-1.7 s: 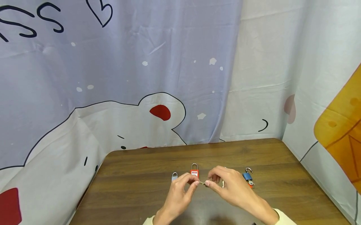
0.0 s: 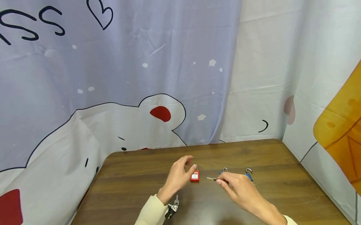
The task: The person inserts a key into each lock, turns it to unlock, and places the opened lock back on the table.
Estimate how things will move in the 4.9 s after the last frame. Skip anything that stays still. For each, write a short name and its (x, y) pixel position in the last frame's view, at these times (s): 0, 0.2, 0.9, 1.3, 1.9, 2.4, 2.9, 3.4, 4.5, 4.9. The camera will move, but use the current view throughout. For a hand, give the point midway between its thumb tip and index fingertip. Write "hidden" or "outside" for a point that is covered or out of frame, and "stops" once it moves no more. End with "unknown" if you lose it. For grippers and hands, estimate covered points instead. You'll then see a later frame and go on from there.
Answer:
red padlock: (195, 176) (195, 176) (197, 175) (197, 174) (198, 175) (199, 175) (199, 176) (200, 169) (190, 156) (186, 153)
long single key: (213, 179) (214, 181) (216, 183) (215, 183) (215, 184) (215, 184) (215, 178) (213, 174) (207, 170) (204, 167)
left hand: (193, 161) (193, 162) (195, 172) (194, 174) (196, 176) (198, 176) (197, 176) (200, 167) (190, 153) (185, 149)
right hand: (214, 181) (216, 182) (218, 185) (218, 185) (217, 185) (217, 185) (217, 181) (216, 177) (210, 175) (207, 174)

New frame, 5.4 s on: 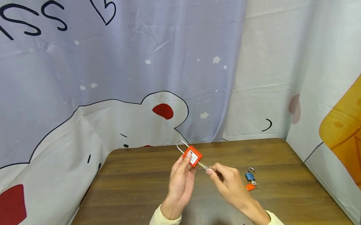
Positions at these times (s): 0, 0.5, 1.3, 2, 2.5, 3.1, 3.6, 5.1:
red padlock: (192, 156) (194, 157) (197, 158) (202, 162) (203, 164) (201, 164) (202, 171) (211, 189)
long single key: (204, 166) (205, 166) (209, 166) (212, 168) (212, 171) (210, 174) (209, 182) (212, 201)
left hand: (189, 150) (191, 151) (195, 153) (200, 156) (201, 159) (199, 160) (202, 168) (212, 186)
right hand: (206, 172) (209, 172) (209, 171) (210, 172) (211, 174) (212, 172) (217, 165) (206, 175)

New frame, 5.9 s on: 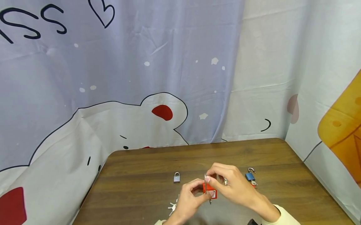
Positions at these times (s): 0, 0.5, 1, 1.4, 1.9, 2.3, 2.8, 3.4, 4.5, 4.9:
red padlock: (210, 190) (209, 189) (204, 183) (201, 176) stops
long single key: (210, 202) (209, 201) (205, 195) (201, 187) (203, 184) stops
left hand: (210, 187) (208, 186) (204, 179) (201, 172) (200, 171) (201, 171) (203, 172) (201, 173) (196, 164) (193, 162)
right hand: (204, 178) (205, 176) (209, 172) (211, 187) (216, 199) (217, 203) (218, 204) (217, 205) (216, 182) (211, 174)

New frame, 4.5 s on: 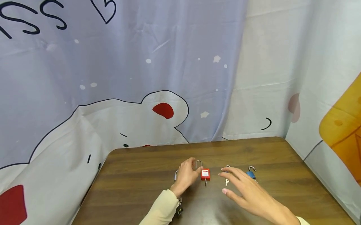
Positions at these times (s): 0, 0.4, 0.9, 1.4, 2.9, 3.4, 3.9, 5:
bunch of silver keys: (179, 202) (179, 202) (179, 202) (179, 202) (175, 206) (176, 206) (179, 208) (186, 183)
left hand: (197, 163) (194, 160) (182, 157) (172, 162) (159, 168) (160, 170) stops
right hand: (218, 181) (213, 173) (204, 166) (190, 172) (176, 199) (179, 199) (181, 197) (183, 178)

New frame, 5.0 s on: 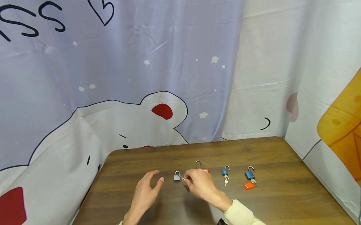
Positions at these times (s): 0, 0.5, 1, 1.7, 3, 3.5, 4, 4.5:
bunch of silver keys: (184, 183) (192, 176) (202, 170) (209, 170) (206, 171) (206, 174) (207, 180) (209, 181)
left hand: (160, 173) (164, 171) (176, 164) (195, 162) (198, 169) (199, 170) (200, 173) (202, 173)
right hand: (182, 179) (190, 172) (200, 165) (206, 165) (204, 170) (205, 166) (203, 177) (206, 179)

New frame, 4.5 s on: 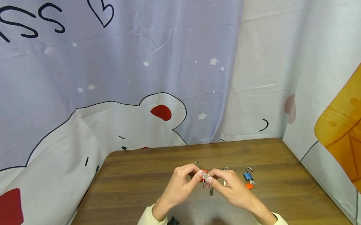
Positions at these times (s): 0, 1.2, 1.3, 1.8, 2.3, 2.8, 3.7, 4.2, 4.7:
bunch of silver keys: (208, 182) (221, 180) (221, 180) (221, 180) (220, 181) (220, 182) (220, 180) (218, 178) (216, 175)
small lavender padlock: (177, 179) (177, 179) (177, 179) (176, 176) (177, 177) (177, 178) (177, 178) (176, 169) (180, 164)
left hand: (201, 174) (177, 165) (176, 166) (177, 171) (175, 177) (175, 181) (175, 179) (175, 171) (180, 164)
right hand: (205, 180) (217, 179) (218, 179) (218, 179) (217, 180) (217, 180) (216, 178) (214, 175) (213, 173)

